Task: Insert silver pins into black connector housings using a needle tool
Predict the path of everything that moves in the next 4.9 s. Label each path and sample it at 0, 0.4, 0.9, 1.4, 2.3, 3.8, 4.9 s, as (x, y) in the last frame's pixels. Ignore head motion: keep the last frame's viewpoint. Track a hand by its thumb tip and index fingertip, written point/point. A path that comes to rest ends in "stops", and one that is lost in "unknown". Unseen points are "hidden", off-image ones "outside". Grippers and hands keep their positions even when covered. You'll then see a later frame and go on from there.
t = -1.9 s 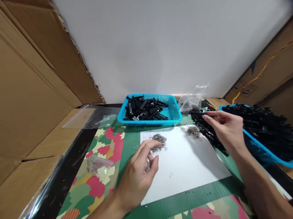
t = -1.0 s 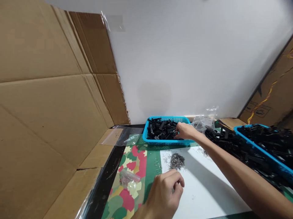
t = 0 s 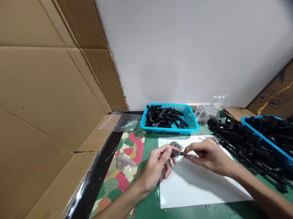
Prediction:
metal needle tool: (194, 156) (194, 173) (194, 182) (197, 147) (192, 155) (205, 157) (200, 163)
black connector housing: (177, 153) (174, 147) (176, 148) (180, 158) (178, 160) (181, 179) (187, 182)
left hand: (173, 147)/(179, 149) (177, 150)/(180, 150) (179, 153)/(183, 153) (187, 162)/(189, 163) (188, 162)/(187, 167) (179, 153)/(191, 167) (181, 156)/(182, 168)
right hand: (188, 157)/(185, 158) (191, 184)/(190, 184) (192, 186)/(192, 188) (189, 153)/(190, 157) (185, 159)/(187, 163) (187, 161)/(188, 166) (186, 168)/(185, 170)

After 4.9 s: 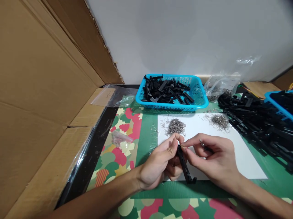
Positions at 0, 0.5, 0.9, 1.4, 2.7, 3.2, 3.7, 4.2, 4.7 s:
metal needle tool: (202, 145) (201, 148) (209, 141) (199, 151) (195, 132) (196, 133) (197, 132) (197, 135) (228, 109)
black connector housing: (185, 164) (185, 167) (193, 155) (188, 138) (187, 143) (189, 144) (189, 144) (189, 146) (197, 148)
left hand: (180, 137)/(180, 148) (180, 137)/(180, 148) (182, 139)/(178, 143) (184, 146)/(180, 139) (181, 147)/(178, 152) (181, 148)/(180, 152) (182, 148)/(181, 150) (182, 147)/(182, 151) (185, 152)/(189, 150)
right hand: (184, 149)/(183, 151) (185, 152)/(187, 160) (188, 141)/(184, 140) (194, 139)/(189, 142) (186, 141)/(185, 145) (188, 142)/(186, 147) (188, 141)/(189, 145) (188, 144)/(187, 148) (210, 121)/(212, 123)

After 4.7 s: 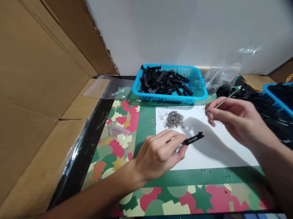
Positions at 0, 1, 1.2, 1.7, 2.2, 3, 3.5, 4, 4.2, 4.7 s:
metal needle tool: (225, 100) (204, 108) (193, 119) hidden hidden hidden (195, 125) stops
black connector housing: (192, 139) (180, 125) (175, 122) (174, 122) (171, 120) (181, 138) (186, 142) (187, 143) (185, 140) (185, 140)
left hand: (181, 144)/(184, 141) (175, 139)/(184, 138) (176, 134)/(180, 134) (180, 132)/(180, 141) (177, 130)/(178, 138) (183, 145)/(188, 139) (185, 150)/(190, 153) (186, 150)/(190, 154) (184, 146)/(189, 151) (181, 144)/(188, 152)
right hand: (207, 112)/(209, 114) (197, 113)/(197, 116) (187, 123)/(187, 127) (181, 135)/(181, 138) (180, 131)/(178, 134) (193, 128)/(196, 133) (193, 136)/(196, 142) (190, 135)/(191, 140) (189, 133)/(190, 139) (189, 136)/(196, 142)

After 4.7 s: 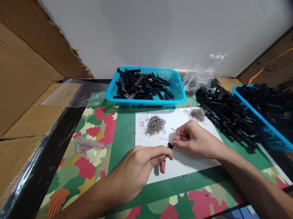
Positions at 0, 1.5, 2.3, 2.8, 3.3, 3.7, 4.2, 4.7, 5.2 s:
metal needle tool: (177, 131) (176, 121) hidden hidden hidden hidden hidden hidden (178, 122)
black connector housing: (168, 150) (159, 136) (143, 121) (147, 123) (146, 125) (150, 127) (152, 131) (155, 132) (160, 140)
left hand: (163, 156)/(171, 163) (157, 147)/(165, 152) (147, 137)/(153, 139) (150, 140)/(158, 143) (152, 143)/(160, 144) (158, 141)/(162, 143) (159, 145)/(162, 148) (160, 147)/(164, 152) (159, 142)/(163, 139)
right hand: (173, 143)/(180, 150) (168, 127)/(172, 133) (171, 131)/(170, 131) (169, 134)/(166, 134) (164, 135)/(167, 136) (160, 142)/(165, 142) (161, 147)/(164, 146) (167, 141)/(168, 145) (171, 130)/(177, 133)

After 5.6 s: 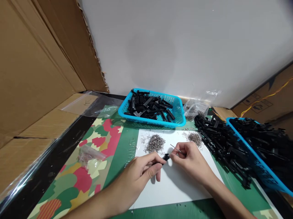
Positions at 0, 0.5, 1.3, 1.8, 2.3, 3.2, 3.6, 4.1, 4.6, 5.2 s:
metal needle tool: (176, 149) (174, 152) (174, 155) (175, 154) (174, 153) (172, 154) (173, 153) (173, 153) stops
left hand: (164, 162)/(164, 170) (163, 165)/(166, 174) (162, 166)/(163, 178) (163, 167)/(166, 174) (163, 167)/(165, 175) (164, 169)/(166, 175) (164, 169)/(165, 176) (165, 168)/(166, 175) (164, 168)/(165, 178) (163, 167)/(163, 178)

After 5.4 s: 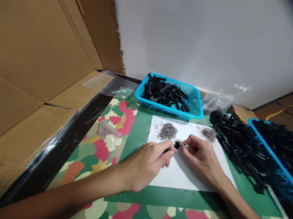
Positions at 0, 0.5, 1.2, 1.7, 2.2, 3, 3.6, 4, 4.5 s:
right hand: (182, 145)/(186, 153) (182, 148)/(186, 153) (182, 147)/(185, 153) (183, 148)/(186, 154) (182, 146)/(188, 153) (183, 152)/(189, 157) (183, 148)/(190, 155) (182, 150)/(188, 155) (183, 147)/(188, 156)

